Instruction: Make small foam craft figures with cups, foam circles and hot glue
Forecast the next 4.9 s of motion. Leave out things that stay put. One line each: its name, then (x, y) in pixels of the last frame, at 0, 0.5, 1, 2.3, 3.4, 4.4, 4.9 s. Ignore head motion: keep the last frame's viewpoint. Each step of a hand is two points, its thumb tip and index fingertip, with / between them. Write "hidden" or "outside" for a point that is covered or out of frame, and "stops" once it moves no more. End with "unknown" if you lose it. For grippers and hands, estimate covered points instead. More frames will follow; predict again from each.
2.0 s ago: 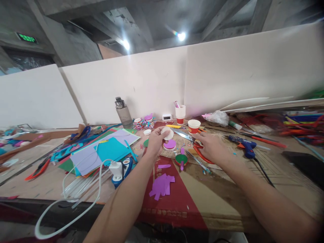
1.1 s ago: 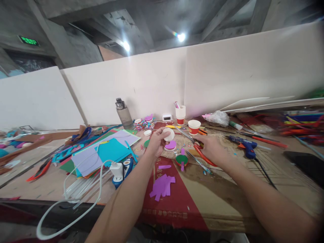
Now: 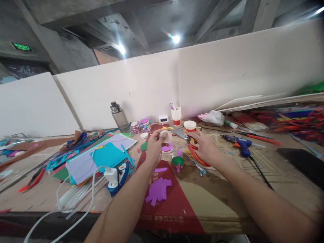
white paper cup base: (166, 136) (163, 136) (164, 136) (163, 136) (169, 138) (182, 144) (169, 134)
left hand: (168, 133)/(166, 132) (167, 132)/(164, 132) (167, 132)/(165, 133) (166, 133)/(163, 134) (170, 135)/(165, 134) (187, 147)/(185, 144) (169, 134)/(168, 132)
right hand: (189, 144)/(185, 135) (194, 145)/(187, 138) (193, 145)/(186, 137) (193, 145)/(185, 137) (183, 145)/(184, 142) (188, 148)/(182, 140) (189, 143)/(184, 134)

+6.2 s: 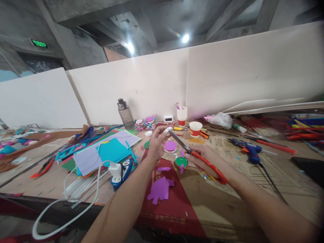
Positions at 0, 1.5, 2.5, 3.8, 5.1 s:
large red and yellow scissors: (191, 151) (189, 151) (191, 149) (195, 146) (193, 148)
right hand: (185, 157)/(191, 164) (184, 159)/(185, 161) (185, 154)/(192, 162) (196, 147)/(190, 141) (196, 149)/(190, 142)

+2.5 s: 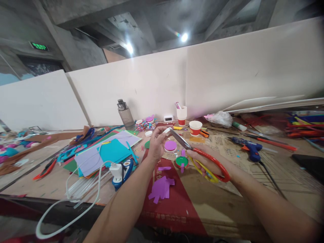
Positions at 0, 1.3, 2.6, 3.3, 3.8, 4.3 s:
right hand: (184, 153)/(192, 161) (196, 146)/(189, 140) (196, 148)/(190, 141) (195, 149)/(191, 145) stops

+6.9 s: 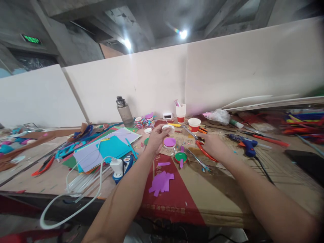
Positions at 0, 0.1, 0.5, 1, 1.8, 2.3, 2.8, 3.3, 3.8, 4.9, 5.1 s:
white paper cup base: (168, 128) (169, 130) (172, 133) (167, 130) (168, 133) (166, 133) (169, 128) (169, 131) (173, 130) (187, 138) (187, 139)
large red and yellow scissors: (197, 139) (199, 140) (198, 138) (194, 138) (194, 140) (193, 140) (194, 137) (198, 142) (200, 143) (207, 156) hidden
left hand: (171, 129)/(168, 128) (173, 130)/(169, 128) (175, 131)/(172, 130) (169, 127)/(167, 127) (172, 128)/(168, 130) (170, 129)/(168, 132) (173, 130)/(169, 128) (168, 129)/(167, 128) (174, 131)/(171, 130) (178, 153)/(178, 155) (176, 148)/(176, 149)
right hand: (199, 141)/(197, 138) (201, 143)/(201, 143) (200, 140)/(197, 136) (197, 142)/(191, 133) (197, 142)/(189, 134) (197, 142)/(188, 134) (196, 140)/(189, 134) (200, 145)/(200, 144) (201, 144)/(201, 141) (187, 147)/(187, 134) (187, 148)/(187, 135)

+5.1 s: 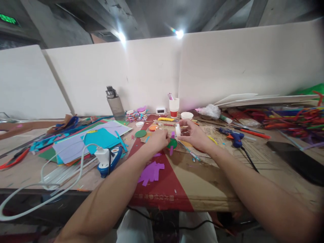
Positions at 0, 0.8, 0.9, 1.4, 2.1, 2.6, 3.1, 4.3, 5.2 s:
white paper cup base: (178, 130) (180, 128) (180, 127) (179, 128) (171, 124) (171, 124) (175, 126) (178, 126) (171, 156)
green foam circle with purple strips: (172, 143) (174, 125) (174, 124) (173, 125) (173, 128) (174, 128) (167, 126) (170, 122) (159, 122)
left hand: (167, 140)/(167, 140) (178, 126)/(174, 124) (178, 126)/(174, 124) (178, 129)/(176, 122) (172, 126)/(171, 121) (172, 125)/(170, 121) (173, 128)/(172, 126) (167, 120)/(169, 118) (156, 118)/(160, 117)
right hand: (177, 138)/(178, 126) (178, 134)/(180, 122) (178, 134)/(179, 122) (177, 135)/(177, 121) (176, 133)/(177, 118) (176, 134)/(177, 119) (177, 134)/(177, 120) (176, 132)/(179, 125) (192, 124)/(191, 127)

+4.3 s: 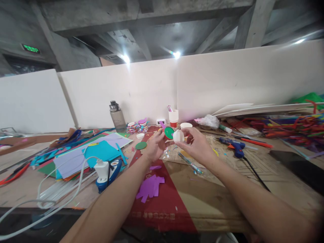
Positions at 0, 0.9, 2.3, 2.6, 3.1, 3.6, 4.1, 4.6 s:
white paper cup base: (178, 137) (172, 169) stops
green foam circle with purple strips: (169, 133) (160, 133) (159, 132) (161, 133) (166, 133) (168, 133) (166, 132) (166, 131)
blue hot glue gun: (236, 146) (236, 146) (231, 128) (199, 112) (189, 127) stops
left hand: (167, 131)/(169, 129) (156, 130)/(160, 129) (154, 130)/(154, 131) (155, 130)/(157, 131) (160, 129)/(163, 130) (163, 130)/(165, 130) (161, 128)/(164, 130) (161, 128)/(162, 130)
right hand: (176, 143)/(179, 135) (192, 135)/(192, 138) (228, 138)/(230, 137) (194, 127)/(196, 124) (188, 138)/(186, 138) stops

